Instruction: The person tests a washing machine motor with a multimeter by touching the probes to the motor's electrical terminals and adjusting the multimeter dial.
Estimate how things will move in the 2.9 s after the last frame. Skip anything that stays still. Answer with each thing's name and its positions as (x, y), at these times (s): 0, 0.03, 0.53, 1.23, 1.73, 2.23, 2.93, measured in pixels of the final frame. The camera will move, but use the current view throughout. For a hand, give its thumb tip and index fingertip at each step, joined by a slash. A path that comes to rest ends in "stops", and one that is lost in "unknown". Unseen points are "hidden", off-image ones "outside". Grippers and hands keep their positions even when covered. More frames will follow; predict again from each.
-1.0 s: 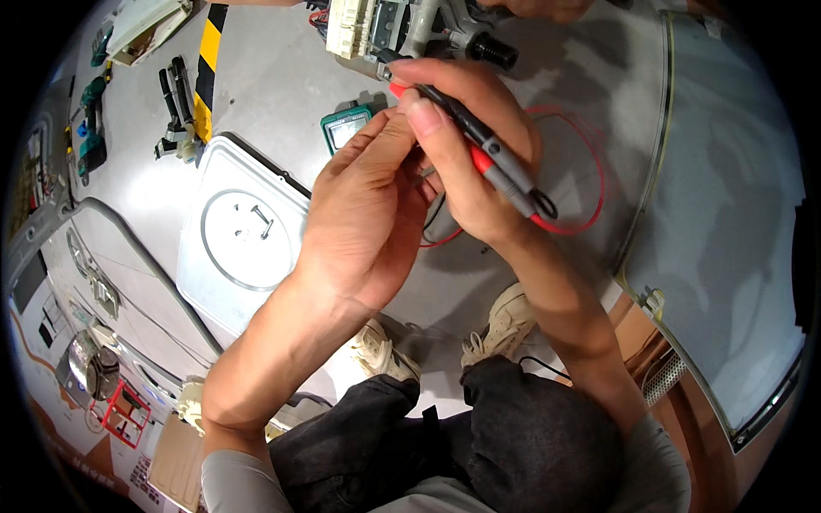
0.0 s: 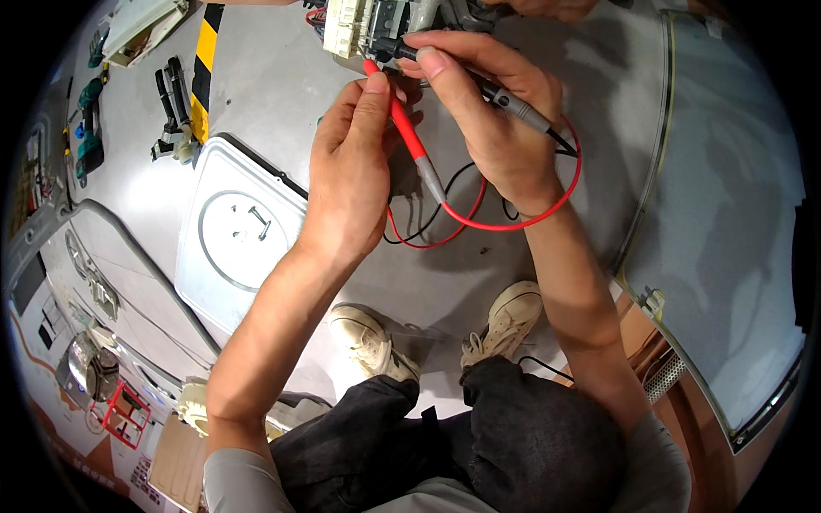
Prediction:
red multimeter probe: (405, 130) (405, 130) (404, 129) (408, 130) (420, 105) (423, 109) (422, 130)
black multimeter probe: (477, 86) (477, 86) (474, 79) (464, 77) (474, 67) (480, 68) (477, 76)
left hand: (368, 71)/(409, 85) (369, 72)/(410, 85) (369, 72)/(408, 84) (376, 72)/(415, 90) (395, 68)/(432, 88) (399, 70)/(435, 88) (394, 79)/(426, 94)
right hand: (422, 57)/(416, 39) (422, 56)/(416, 40) (417, 52)/(414, 45) (419, 55)/(409, 39) (436, 48)/(421, 32) (437, 51)/(424, 33) (433, 55)/(422, 40)

